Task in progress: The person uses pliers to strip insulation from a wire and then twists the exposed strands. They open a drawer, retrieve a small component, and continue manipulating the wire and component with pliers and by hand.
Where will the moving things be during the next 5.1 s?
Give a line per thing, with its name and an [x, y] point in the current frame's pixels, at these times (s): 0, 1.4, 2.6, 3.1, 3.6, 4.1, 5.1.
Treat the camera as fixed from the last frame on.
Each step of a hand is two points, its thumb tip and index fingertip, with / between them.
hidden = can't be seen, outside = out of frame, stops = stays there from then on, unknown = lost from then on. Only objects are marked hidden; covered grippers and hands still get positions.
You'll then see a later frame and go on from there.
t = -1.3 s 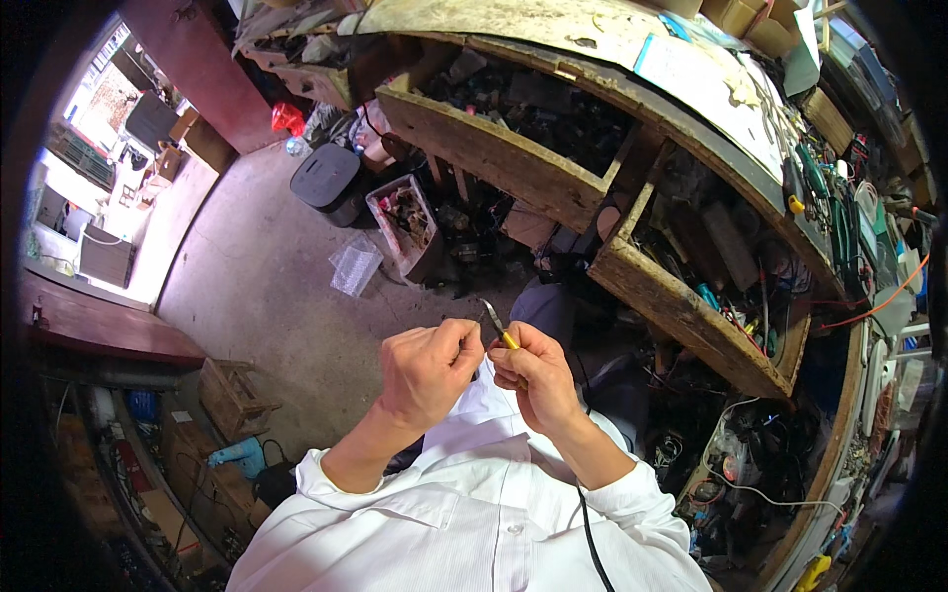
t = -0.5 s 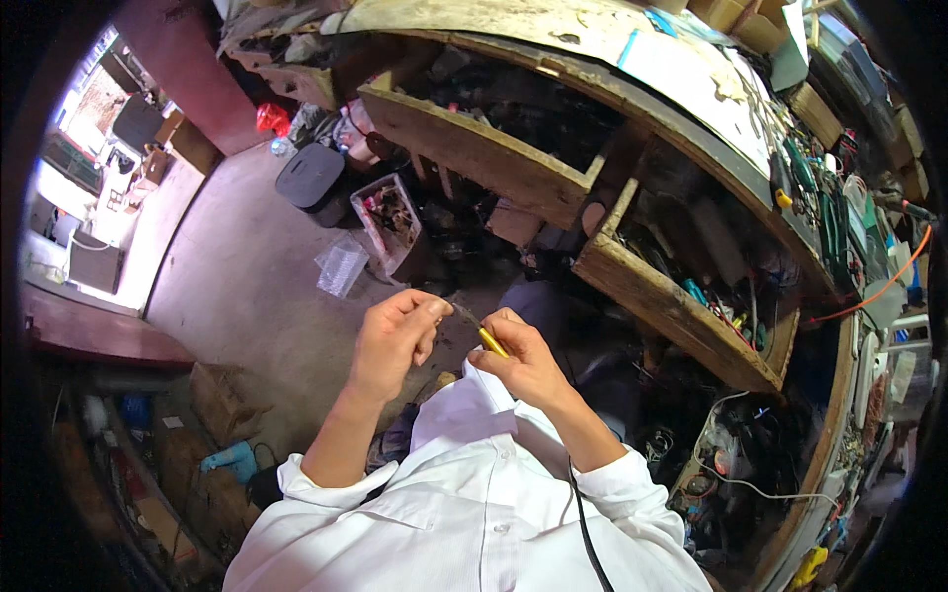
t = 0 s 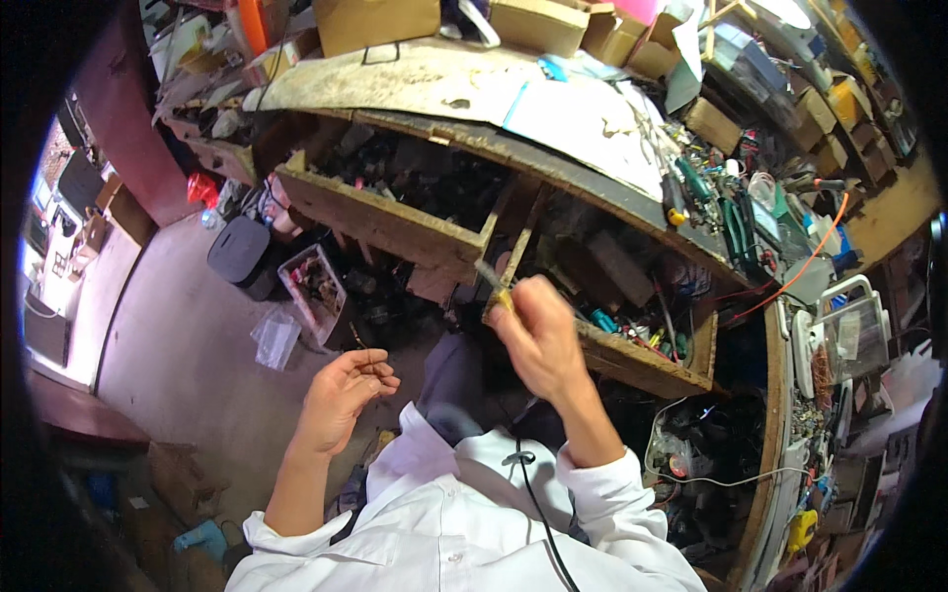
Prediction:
yellow-handled cutting pliers: [504, 297] [594, 185] stops
small copper coil component: [360, 343] [397, 361] [395, 374] [336, 384] [256, 373] [283, 373] [312, 378]
thin copper wire: hidden [406, 359] [417, 354] [411, 350] [623, 254] hidden hidden
left hand: [379, 381]/[384, 356] [395, 373]/[391, 344] [392, 383]/[391, 360] [329, 387]/[329, 378] [254, 371]/[251, 367] [287, 387]/[281, 374] [305, 385]/[309, 380]
right hand: [496, 312]/[517, 315] [413, 367]/[417, 356] [441, 345]/[447, 334] [484, 319]/[492, 313] [674, 232]/[672, 235] [394, 366]/[380, 340] [361, 404]/[364, 396]

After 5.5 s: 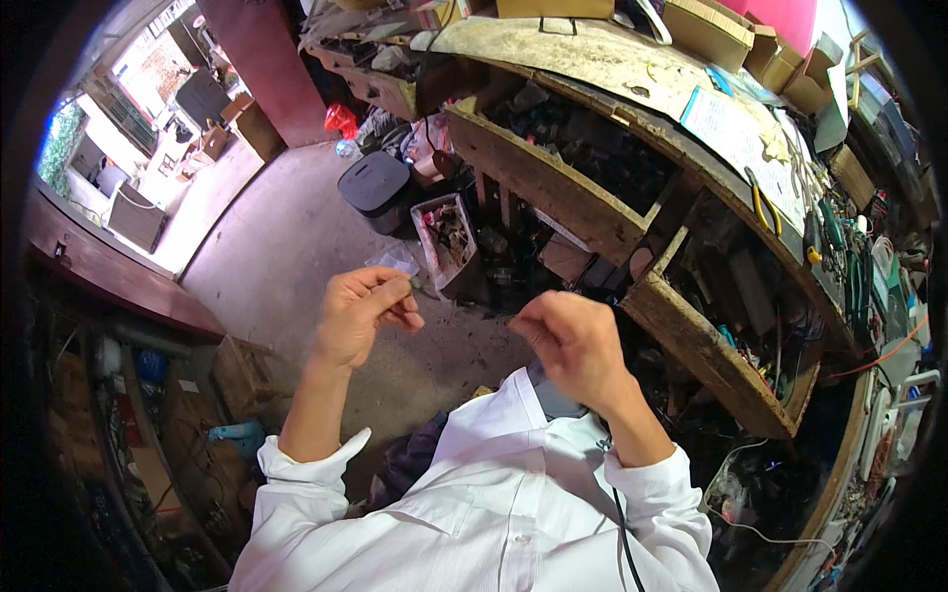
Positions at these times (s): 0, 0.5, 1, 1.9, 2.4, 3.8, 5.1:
small copper coil component: [410, 284] [434, 304] [459, 324] [427, 318] [385, 306] [393, 320] [444, 307]
thin copper wire: hidden [522, 307] [511, 310] [490, 315] [529, 281] hidden [467, 310]
left hand: [403, 285]/[410, 288] [437, 378]/[440, 379] [455, 331]/[453, 317] [423, 318]/[432, 317] [377, 304]/[381, 300] [385, 316]/[392, 313] [428, 311]/[432, 302]
right hand: [523, 321]/[531, 318] [557, 287]/[562, 280] [478, 336]/[485, 326] [532, 330]/[536, 323] [607, 274]/[614, 274] [539, 322]/[535, 313] [487, 323]/[498, 319]

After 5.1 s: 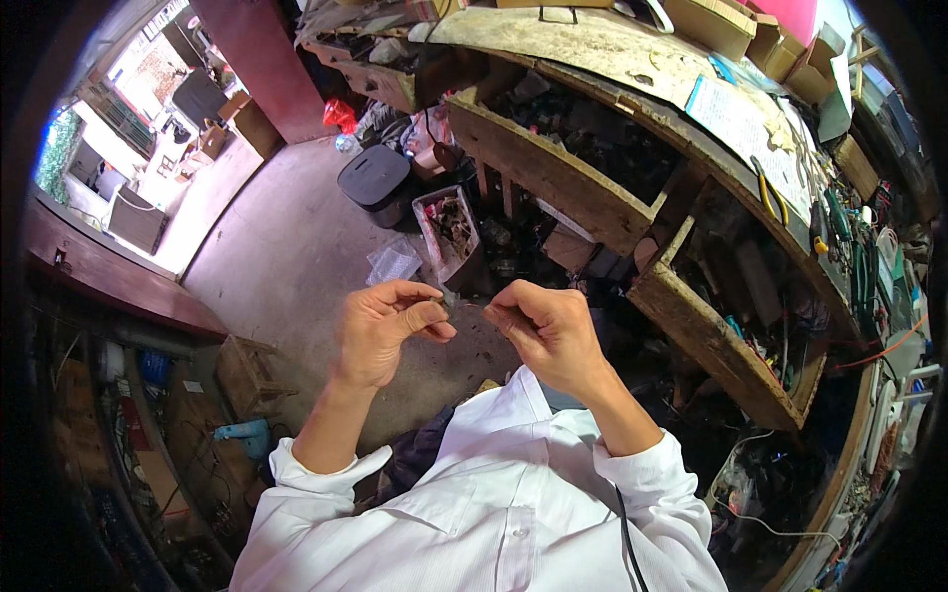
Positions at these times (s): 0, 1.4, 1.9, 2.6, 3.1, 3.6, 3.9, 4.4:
small copper coil component: [449, 300] [389, 294] [455, 324] [413, 340] [418, 323] [464, 322] [437, 320] [420, 313]
thin copper wire: [472, 303] [494, 283] [492, 292] [490, 307] [510, 287] [486, 313] [471, 329] hidden
left hand: [433, 305]/[437, 295] [396, 304]/[396, 296] [450, 340]/[448, 322] [408, 331]/[413, 331] [419, 333]/[416, 327] [455, 326]/[453, 316] [430, 329]/[435, 320] [413, 319]/[416, 314]
right hand: [493, 316]/[505, 312] [571, 275]/[578, 274] [473, 326]/[475, 318] [522, 312]/[522, 299] [567, 278]/[568, 261] [484, 332]/[487, 326] [504, 345]/[504, 337] [544, 324]/[550, 318]

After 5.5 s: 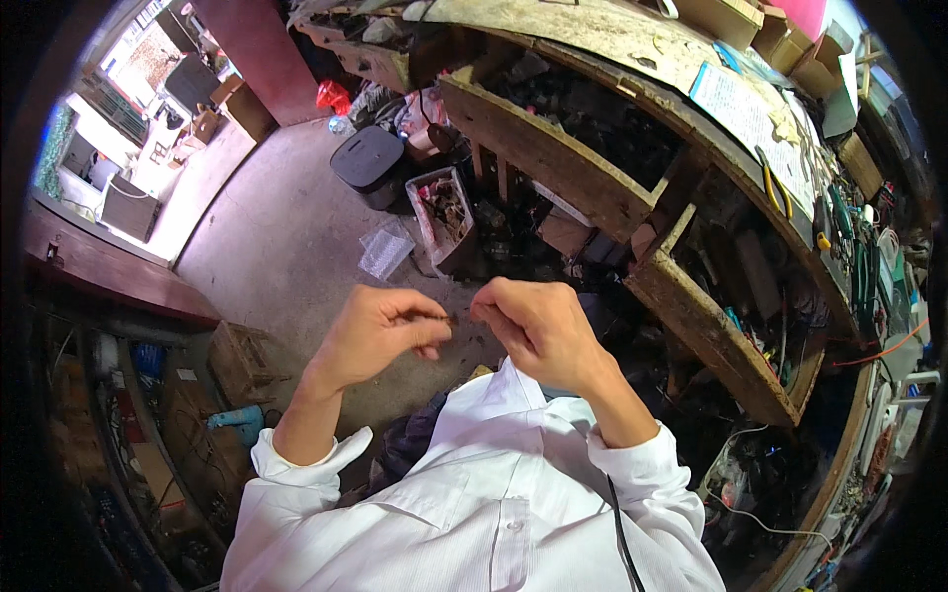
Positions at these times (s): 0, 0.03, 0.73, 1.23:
small copper coil component: [447, 318] [445, 309] [388, 292] [446, 305]
left hand: [437, 324]/[441, 316] [433, 317]/[437, 311] [390, 292]/[398, 286] [442, 314]/[441, 298]
right hand: [482, 318]/[481, 311] [486, 320]/[484, 313] [521, 309]/[514, 304] [475, 317]/[468, 304]

